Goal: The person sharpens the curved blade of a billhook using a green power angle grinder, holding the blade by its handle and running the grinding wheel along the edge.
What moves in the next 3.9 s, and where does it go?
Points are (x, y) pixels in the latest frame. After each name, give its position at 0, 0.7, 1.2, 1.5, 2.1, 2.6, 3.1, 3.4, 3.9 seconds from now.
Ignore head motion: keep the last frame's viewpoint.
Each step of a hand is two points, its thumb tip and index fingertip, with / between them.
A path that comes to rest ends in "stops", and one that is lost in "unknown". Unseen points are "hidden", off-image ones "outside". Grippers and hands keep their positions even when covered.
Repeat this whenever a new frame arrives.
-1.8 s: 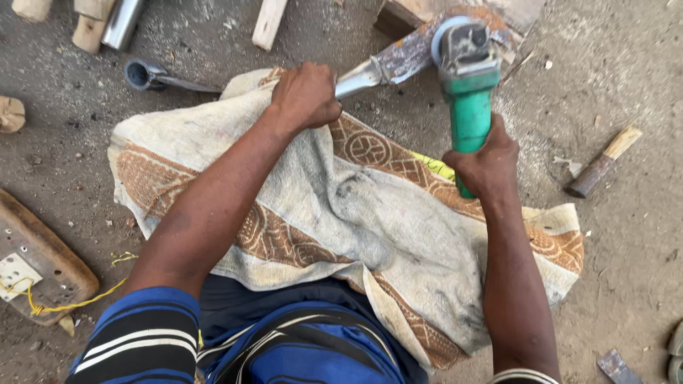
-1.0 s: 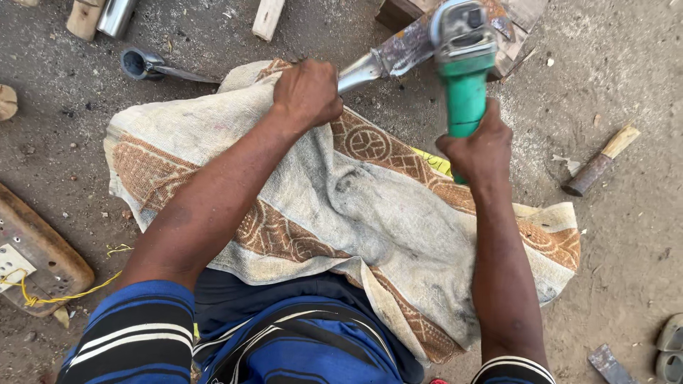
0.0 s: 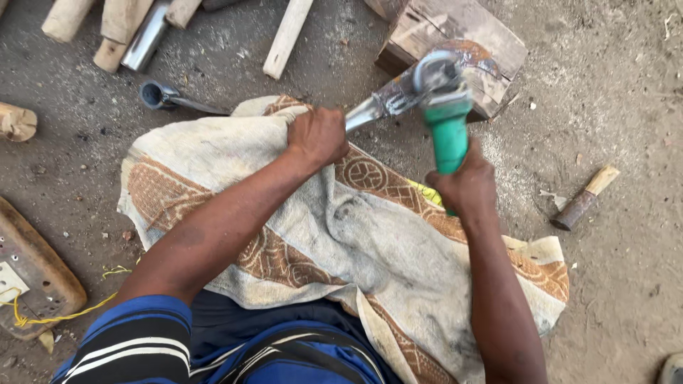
green angle grinder: (448, 122) (439, 93) (444, 87) (407, 111) (484, 80) (468, 88) (469, 68) (468, 73) (450, 102)
curved billhook with steel handle: (397, 96) (391, 73) (396, 78) (371, 99) (410, 77) (408, 77) (406, 73) (404, 74) (393, 79)
left hand: (323, 124)/(324, 118) (321, 119)/(319, 115) (323, 125)/(323, 121) (328, 131)/(326, 130) (327, 125)/(324, 119) (325, 128)/(325, 122) (327, 129)/(323, 125) (326, 127)/(323, 120) (321, 141)/(320, 133)
right hand: (427, 173)/(460, 137) (427, 159)/(460, 123) (424, 154)/(458, 129) (417, 166)/(445, 131) (447, 143)/(479, 105) (447, 137)/(481, 114) (443, 137)/(472, 104) (437, 135)/(467, 109) (438, 164)/(467, 123)

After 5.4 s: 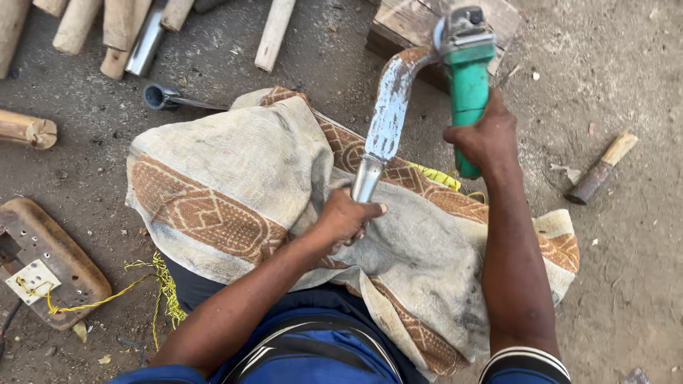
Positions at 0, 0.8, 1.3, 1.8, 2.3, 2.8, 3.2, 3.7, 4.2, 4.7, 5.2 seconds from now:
green angle grinder: (468, 77) (467, 121) (431, 117) (513, 110) (459, 98) (464, 96) (458, 95) (439, 121) (448, 89) (440, 104) (421, 147)
curved billhook with steel handle: (386, 124) (391, 147) (366, 153) (364, 125) (352, 99) (356, 99) (357, 105) (363, 111) (358, 97) (354, 108) (359, 118)
left hand: (383, 215)/(367, 219) (391, 225)/(382, 230) (351, 243)/(340, 241) (317, 197)/(310, 181) (285, 155)/(286, 146) (286, 143)/(289, 141) (290, 148)/(291, 139) (296, 155)/(294, 141) (295, 159)/(295, 146) (293, 162)/(296, 146) (294, 156)/(296, 141)
right hand: (448, 149)/(478, 115) (444, 157)/(481, 116) (434, 175)/(455, 140) (476, 153)/(501, 129) (447, 156)/(469, 125) (444, 143)/(464, 112) (436, 151)/(461, 115) (429, 158)/(448, 123) (429, 156)/(457, 123) (428, 164)/(457, 126) (418, 178)/(442, 130)

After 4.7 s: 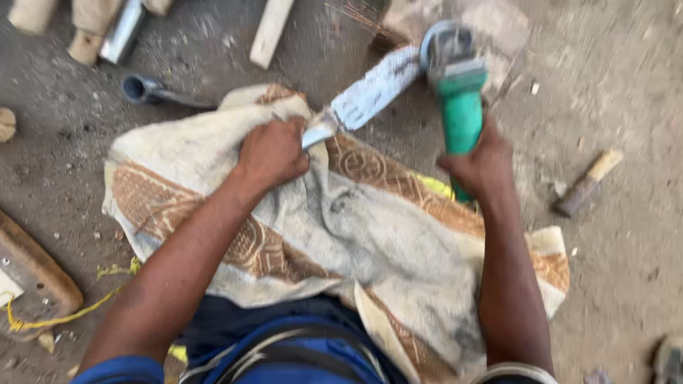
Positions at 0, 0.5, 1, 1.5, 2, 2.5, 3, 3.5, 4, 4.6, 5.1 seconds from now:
green angle grinder: (460, 98) (436, 144) (411, 130) (432, 122) (425, 118) (474, 84) (498, 90) (445, 84) (485, 86) (483, 89) (501, 87)
curved billhook with steel handle: (365, 96) (369, 109) (357, 78) (361, 76) (359, 77) (360, 86) (363, 86) (356, 87) (371, 98) (368, 90) (374, 90)
left hand: (295, 155)/(298, 136) (296, 148)/(298, 130) (295, 146)/(296, 127) (291, 136)/(295, 120) (290, 138)/(293, 122) (287, 141)/(289, 126) (277, 148)/(281, 141) (286, 142)/(284, 139) (294, 134)/(291, 138) stops
right hand: (442, 164)/(474, 123) (430, 178)/(458, 127) (423, 190)/(441, 143) (424, 179)/(449, 133) (418, 187)/(442, 138) (447, 141)/(480, 100) (448, 144)/(472, 117) (431, 150)/(460, 115) (445, 143)/(472, 111) (445, 144)/(477, 110) (452, 141)/(477, 111)

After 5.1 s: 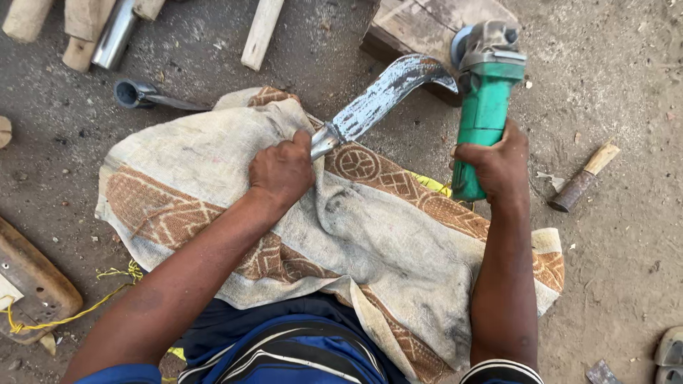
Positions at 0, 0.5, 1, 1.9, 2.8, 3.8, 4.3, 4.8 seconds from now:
green angle grinder: (487, 96) (455, 89) (455, 90) (442, 107) (420, 98) (387, 118) (396, 112) (404, 104)
curved billhook with steel handle: (367, 106) (359, 105) (360, 107) (362, 110) (348, 102) (339, 103) (349, 95) (350, 85)
left hand: (290, 148)/(289, 153) (294, 148)/(290, 153) (290, 151)/(289, 155) (296, 152)/(293, 155) (294, 153)/(292, 151) (294, 156)/(293, 143) (296, 157)/(297, 144) (298, 151)/(298, 139)
right hand: (444, 150)/(466, 120) (434, 153)/(458, 122) (424, 152)/(449, 119) (411, 167)/(439, 132) (415, 159)/(443, 128) (408, 173)/(429, 125) (409, 175)/(426, 135) (411, 171)/(432, 132)

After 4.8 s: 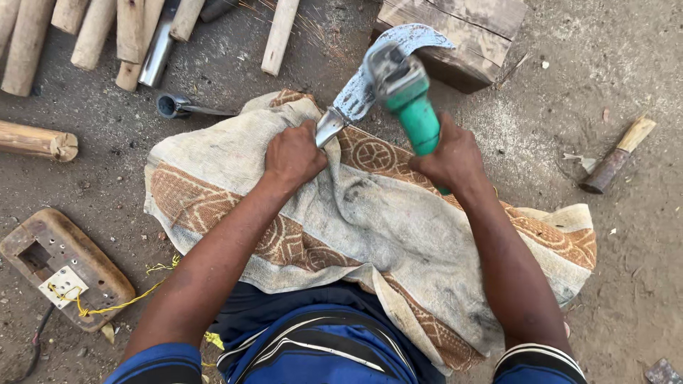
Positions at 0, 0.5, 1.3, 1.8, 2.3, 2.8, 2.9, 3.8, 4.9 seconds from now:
green angle grinder: (410, 105) (437, 76) (437, 88) (412, 128) (429, 81) (399, 115) (411, 105) (384, 90) (447, 115)
curved billhook with steel handle: (359, 92) (361, 73) (363, 74) (354, 93) (354, 69) (347, 89) (357, 90) (345, 102) (359, 102)
left hand: (312, 156)/(312, 145) (310, 153)/(311, 141) (309, 153)/(310, 140) (305, 148)/(309, 137) (308, 151)/(308, 143) (310, 147)/(309, 138) (307, 153)/(306, 142) (315, 173)/(309, 154) (331, 180)/(329, 166)
right hand: (420, 169)/(441, 131) (431, 161)/(454, 122) (428, 163)/(454, 116) (417, 170)/(439, 116) (423, 159)/(449, 118) (414, 162)/(431, 114) (419, 157)/(441, 117) (404, 144)/(421, 104) (438, 178)/(452, 140)

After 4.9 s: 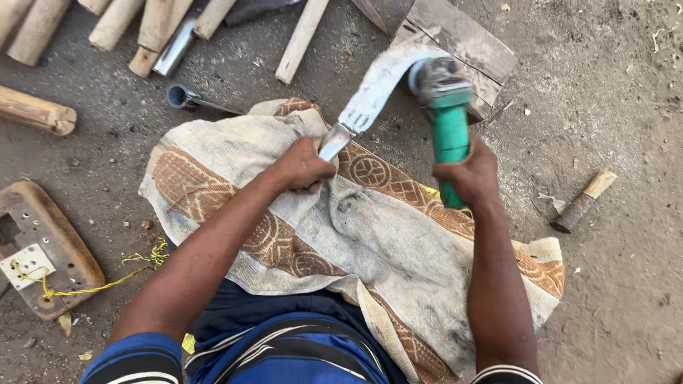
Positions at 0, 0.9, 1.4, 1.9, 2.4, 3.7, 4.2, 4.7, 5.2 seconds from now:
green angle grinder: (448, 119) (460, 112) (419, 122) (385, 118) (435, 93) (436, 104) (443, 97) (451, 81) (417, 108)
curved billhook with steel handle: (369, 98) (357, 90) (349, 98) (339, 100) (365, 124) (379, 91) (376, 93) (377, 88) (366, 98)
left hand: (333, 167)/(331, 156) (308, 149)/(306, 142) (295, 139)/(298, 137) (289, 143)/(294, 141) (297, 146)/(304, 142) (323, 133)/(323, 129) (320, 134)/(322, 129) (315, 139)/(318, 132) (316, 139)/(317, 134)
right hand: (434, 176)/(450, 144) (439, 162)/(457, 140) (397, 165)/(419, 143) (374, 173)/(401, 138) (413, 142)/(440, 112) (417, 158)/(441, 125) (417, 151)/(441, 128) (422, 139)/(448, 116) (414, 156)/(439, 121)

